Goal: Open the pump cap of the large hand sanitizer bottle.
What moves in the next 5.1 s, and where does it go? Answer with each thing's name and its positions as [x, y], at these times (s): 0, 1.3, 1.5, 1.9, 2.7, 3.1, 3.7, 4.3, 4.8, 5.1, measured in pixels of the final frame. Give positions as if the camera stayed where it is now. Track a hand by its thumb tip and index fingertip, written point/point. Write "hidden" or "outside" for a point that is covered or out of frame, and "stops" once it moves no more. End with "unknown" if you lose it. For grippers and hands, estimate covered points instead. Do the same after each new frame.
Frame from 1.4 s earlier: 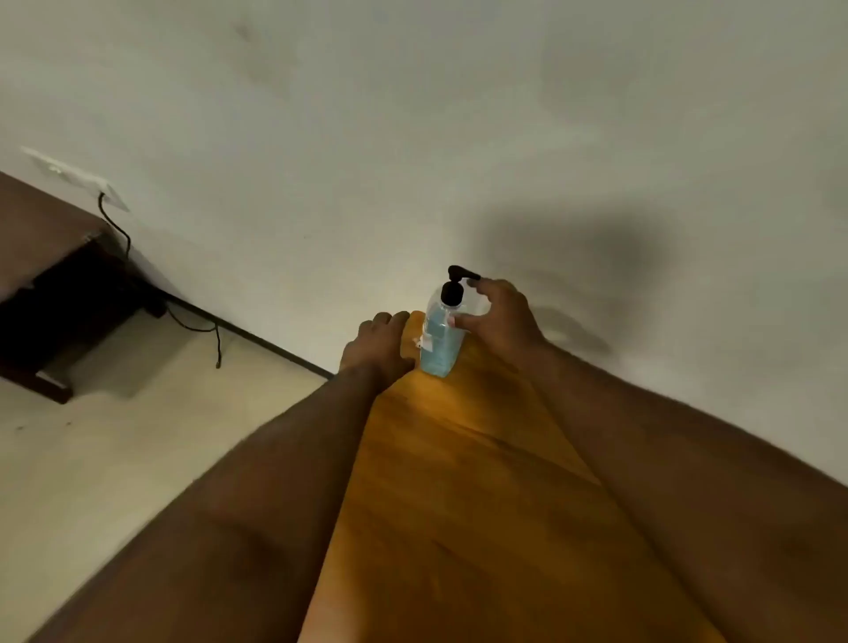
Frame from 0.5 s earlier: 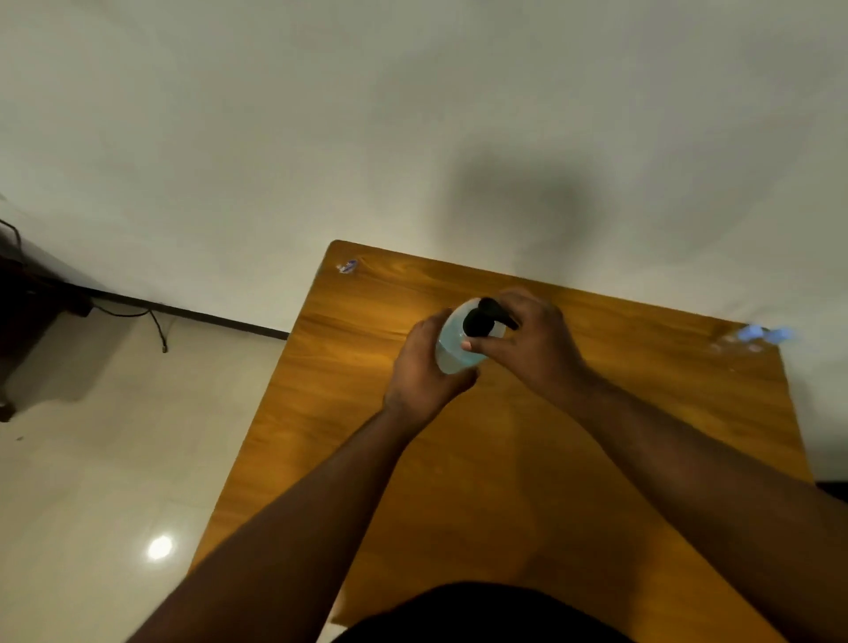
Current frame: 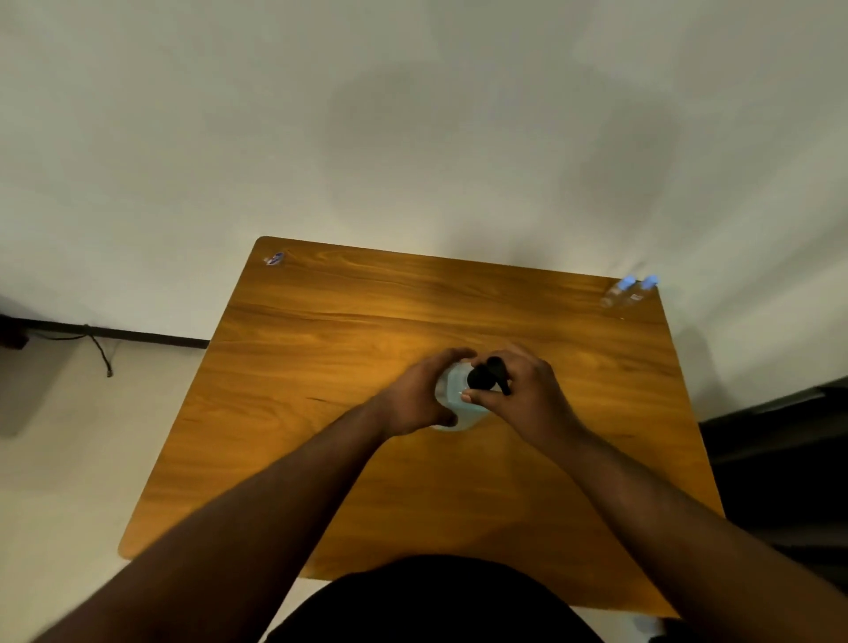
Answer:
large clear sanitizer bottle: [460, 396] [472, 418] [472, 417] [472, 418] [470, 417] [469, 418] [474, 411] [474, 411] [474, 412] [441, 408]
black pump cap with white tube: [484, 375] [486, 384] [486, 384] [486, 385] [485, 385] [485, 384] [513, 335] [559, 323] [556, 336] [568, 351]
left hand: [457, 422]/[467, 349] [487, 430]/[480, 369] [486, 430]/[478, 370] [487, 431]/[485, 375] [484, 432]/[470, 367] [484, 430]/[473, 365] [482, 434]/[474, 367] [478, 435]/[473, 369] [479, 435]/[472, 366] [475, 435]/[451, 349]
right hand: [464, 397]/[472, 365] [470, 407]/[494, 368] [485, 399]/[487, 375] [481, 406]/[488, 364] [470, 406]/[492, 361] [459, 407]/[482, 368] [481, 357]/[490, 330] [525, 342]/[532, 317] [526, 356]/[529, 323] [531, 376]/[534, 327]

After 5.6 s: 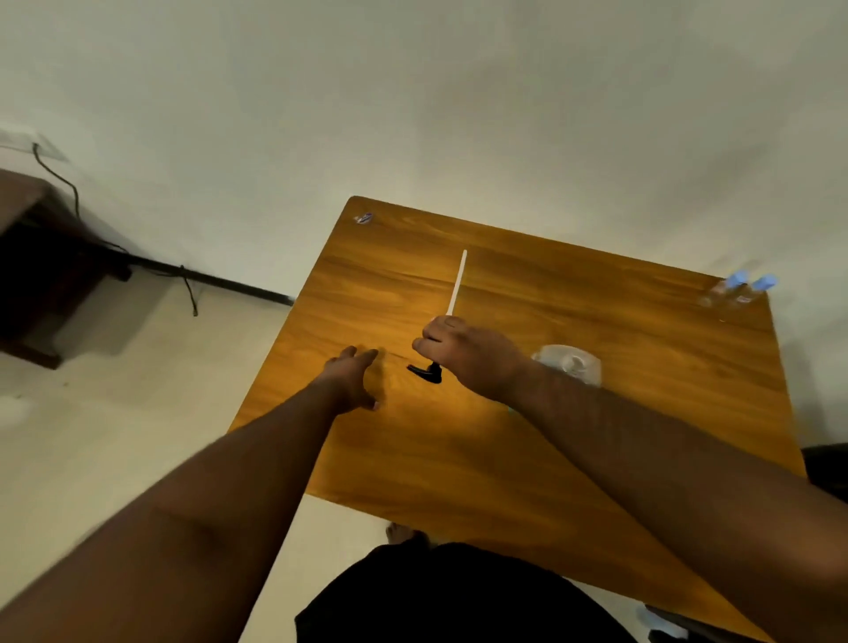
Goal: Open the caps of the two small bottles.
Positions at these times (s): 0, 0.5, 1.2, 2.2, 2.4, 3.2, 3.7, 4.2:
black pump cap with white tube: [436, 361] [400, 377] [399, 367] stops
small clear bottle: [716, 294] [716, 294] [716, 294] [716, 294] [716, 294] [730, 351] [710, 384] [706, 390]
small blue cap: [735, 280] [735, 280] [735, 280] [735, 280] [735, 280] [769, 331] [746, 365] [773, 374]
left hand: [376, 407]/[372, 345] [350, 396]/[353, 336] [390, 349]/[389, 305] [705, 323]/[709, 292] [696, 321]/[691, 290] [754, 370]/[724, 325] [742, 401]/[736, 375] [738, 411]/[727, 372]
right hand: [441, 346]/[419, 341] [406, 364]/[394, 362] [444, 304]/[425, 296] [812, 328]/[784, 307] [783, 302]/[762, 276] [757, 331]/[770, 341] [767, 399]/[759, 323] [766, 378]/[753, 354]

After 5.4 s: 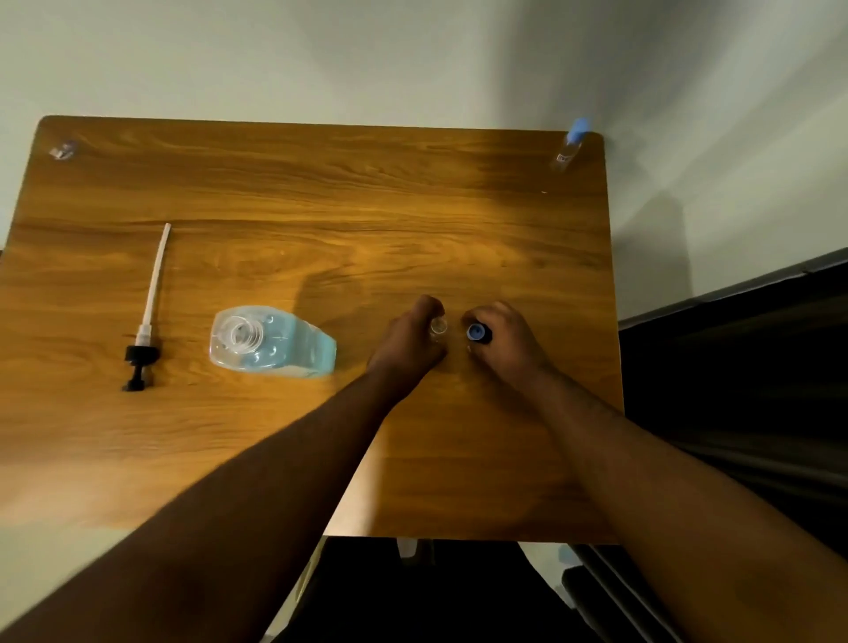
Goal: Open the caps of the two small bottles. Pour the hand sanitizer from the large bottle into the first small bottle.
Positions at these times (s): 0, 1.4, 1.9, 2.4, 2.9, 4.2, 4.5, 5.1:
large clear sanitizer bottle: [270, 341] [270, 341] [270, 341] [270, 341] [270, 341] [270, 341] [270, 341] [241, 317]
small clear bottle: [566, 155] [533, 194] [463, 281] [434, 330] [429, 348] [380, 372] [233, 373] [155, 318]
small blue cap: [578, 130] [555, 167] [486, 264] [448, 318] [489, 343] hidden [465, 374] [465, 374]
left hand: [443, 347]/[443, 310] [535, 219]/[522, 164] [489, 294]/[487, 284] [454, 351]/[456, 348] [436, 381]/[431, 345] [384, 403]/[374, 358] [212, 416]/[174, 369] [101, 361]/[62, 289]
right hand: [472, 345]/[465, 318] [550, 162]/[559, 168] [487, 289]/[452, 252] [424, 341]/[419, 283] [488, 359]/[464, 335] [410, 402]/[413, 359] [243, 393]/[282, 295] [207, 349]/[211, 270]

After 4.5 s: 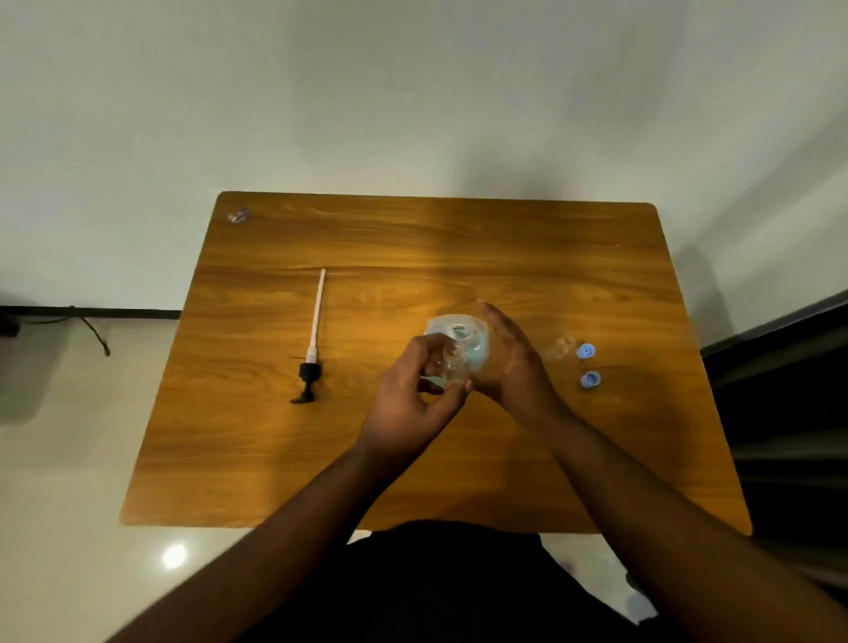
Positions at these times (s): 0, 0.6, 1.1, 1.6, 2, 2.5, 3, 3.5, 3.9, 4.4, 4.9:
large clear sanitizer bottle: [462, 345] [457, 319] [572, 49] outside outside outside outside outside outside outside outside
small clear bottle: [450, 362] [398, 317] [507, 157] [560, 81] [575, 51] [559, 64] [555, 64] [572, 56] [571, 57] [566, 53] [561, 54]
left hand: [469, 381]/[456, 342] [410, 335]/[403, 282] [510, 197]/[508, 113] [575, 98]/outside [582, 93]/outside [565, 96]/outside [565, 98]/outside [580, 91]/outside [584, 93]/outside [579, 87]/outside [576, 85]/outside
right hand: [454, 379]/[480, 306] [429, 345]/[454, 281] [528, 124]/outside [585, 10]/outside [593, 17]/outside [593, 23]/outside [594, 16]/outside [615, 2]/outside [618, 3]/outside outside [606, 0]/outside

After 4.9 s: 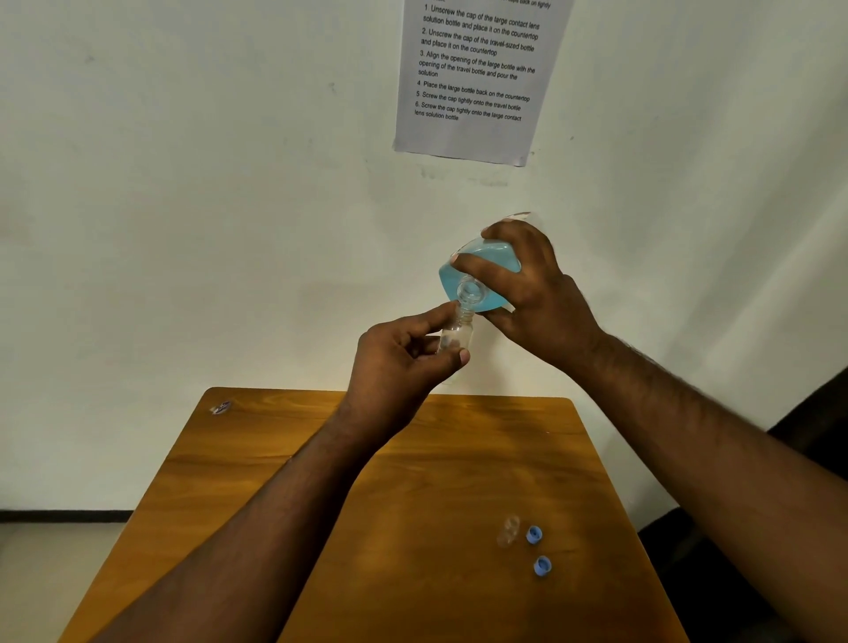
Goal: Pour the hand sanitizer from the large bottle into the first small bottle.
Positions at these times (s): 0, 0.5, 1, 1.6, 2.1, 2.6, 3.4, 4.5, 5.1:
large clear sanitizer bottle: [484, 270] [485, 271] [486, 270] [486, 268] [486, 269] [486, 269] [485, 268] [476, 310] [426, 482]
small clear bottle: [456, 334] [457, 335] [457, 335] [458, 333] [456, 332] [457, 332] [456, 331] [447, 358] [394, 441]
left hand: [464, 348]/[454, 302] [465, 351]/[455, 303] [466, 351]/[457, 304] [465, 349]/[457, 303] [464, 349]/[454, 303] [465, 348]/[455, 302] [464, 348]/[456, 302] [451, 379]/[443, 330] [397, 461]/[389, 420]
right hand: [478, 308]/[466, 256] [481, 307]/[466, 257] [482, 308]/[467, 257] [482, 308]/[466, 255] [481, 307]/[466, 254] [480, 306]/[465, 255] [482, 306]/[465, 254] [457, 345]/[458, 284] [396, 495]/[418, 428]

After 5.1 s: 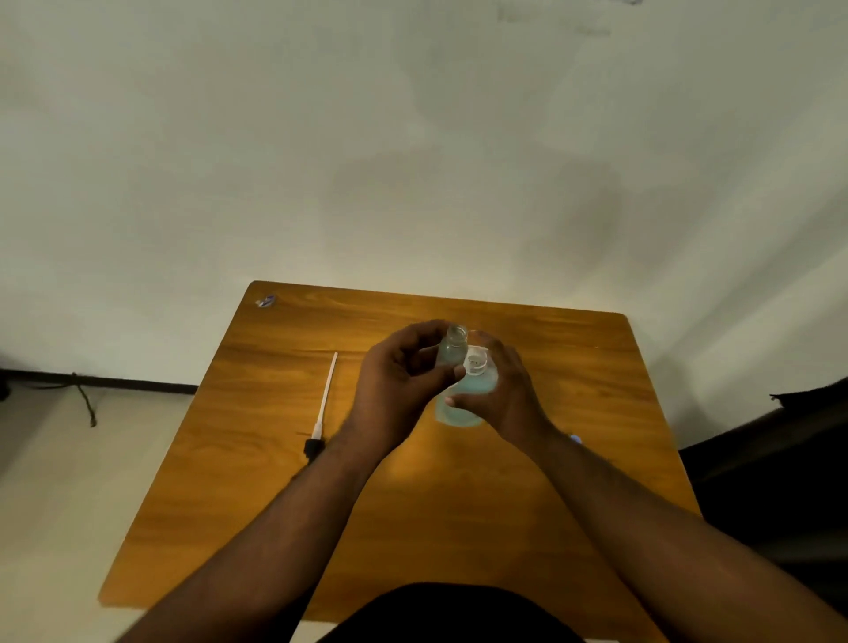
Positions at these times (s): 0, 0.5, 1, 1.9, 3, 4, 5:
large clear sanitizer bottle: [469, 388] [459, 423] [447, 404] stops
small clear bottle: [452, 350] [464, 379] [533, 401] [605, 427] [613, 408] [612, 391] [585, 408]
small blue cap: [582, 473] [582, 473] [582, 473] [641, 421] [662, 400] [657, 383] [600, 393]
left hand: [454, 371]/[446, 328] [470, 397]/[466, 361] [541, 421]/[535, 387] [613, 447]/[607, 416] [622, 427]/[621, 380] [617, 410]/[616, 367] [557, 445]/[543, 400]
right hand: [445, 401]/[470, 337] [443, 430]/[459, 373] [584, 465]/[581, 447] [619, 423]/[624, 407] [629, 405]/[636, 391] [637, 397]/[626, 369] [589, 397]/[593, 391]

